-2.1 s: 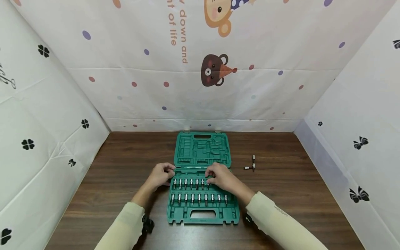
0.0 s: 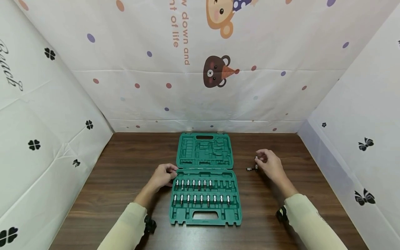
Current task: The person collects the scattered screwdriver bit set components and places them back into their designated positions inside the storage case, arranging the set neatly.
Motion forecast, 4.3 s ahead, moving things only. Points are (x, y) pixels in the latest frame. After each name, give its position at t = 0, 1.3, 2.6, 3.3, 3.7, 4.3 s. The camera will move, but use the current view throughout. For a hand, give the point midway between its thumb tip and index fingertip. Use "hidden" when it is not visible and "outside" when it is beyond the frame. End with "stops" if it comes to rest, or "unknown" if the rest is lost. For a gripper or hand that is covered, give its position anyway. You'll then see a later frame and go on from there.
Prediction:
chrome socket bit: (256, 159) (256, 157) (238, 166) (221, 180) (215, 182) (215, 184)
right hand: (259, 157) (259, 157) (238, 168) (222, 181) (217, 184) (215, 184)

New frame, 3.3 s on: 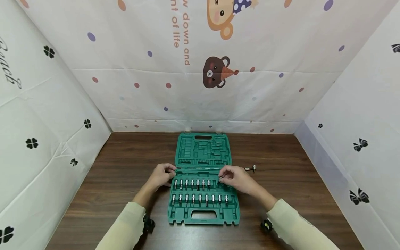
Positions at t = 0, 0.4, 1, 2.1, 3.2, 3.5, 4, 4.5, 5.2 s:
right hand: (221, 180) (215, 184) (213, 184) (214, 181) (225, 173) (237, 167) (252, 166) (254, 168) (256, 170)

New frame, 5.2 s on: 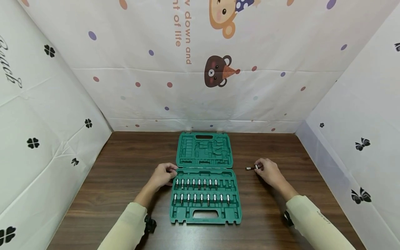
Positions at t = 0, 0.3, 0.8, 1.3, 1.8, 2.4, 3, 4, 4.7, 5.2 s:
chrome socket bit: (257, 167) (258, 166) (259, 165) (250, 165) (238, 169) (227, 179) (222, 182) stops
right hand: (257, 170) (258, 169) (259, 167) (252, 168) (239, 172) (228, 180) (222, 184) (221, 182) (221, 181) (224, 178)

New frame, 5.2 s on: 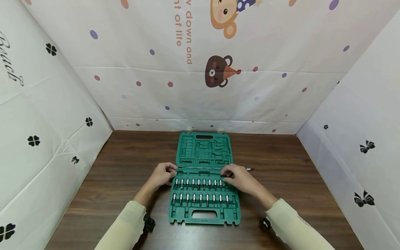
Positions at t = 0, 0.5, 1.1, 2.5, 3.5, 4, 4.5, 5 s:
chrome socket bit: (249, 169) (249, 169) (249, 169) (249, 168) (236, 172) (230, 178) (227, 182) (226, 184)
right hand: (224, 179) (238, 171) (249, 170) (248, 171) (236, 174) (231, 180) (228, 184) (227, 184)

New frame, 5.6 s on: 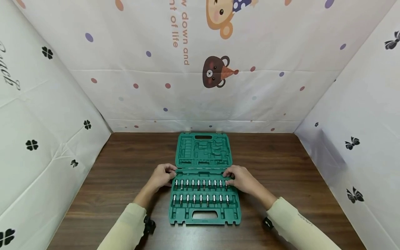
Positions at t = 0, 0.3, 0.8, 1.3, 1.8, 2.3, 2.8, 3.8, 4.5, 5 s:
green plastic tool case: (204, 178) (204, 178) (204, 178) (204, 178) (204, 178) (204, 178) (204, 178) (204, 178) (206, 173) (209, 164)
left hand: (176, 173) (177, 174) (177, 173) (177, 173) (176, 166) (176, 150) (177, 147) (178, 148) (180, 142) (181, 136)
right hand: (225, 182) (225, 182) (225, 181) (225, 181) (228, 171) (231, 150) (231, 145) (232, 146) (236, 142) (240, 136)

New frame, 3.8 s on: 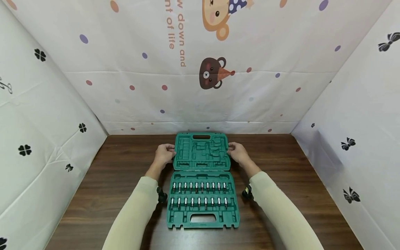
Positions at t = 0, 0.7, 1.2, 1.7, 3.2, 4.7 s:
green plastic tool case: (202, 180) (204, 175) (206, 166) (209, 160) (210, 161) (210, 166)
left hand: (176, 150) (177, 144) (178, 138) (180, 135) (181, 141) (182, 173)
right hand: (229, 147) (234, 143) (238, 137) (241, 135) (245, 142) (242, 174)

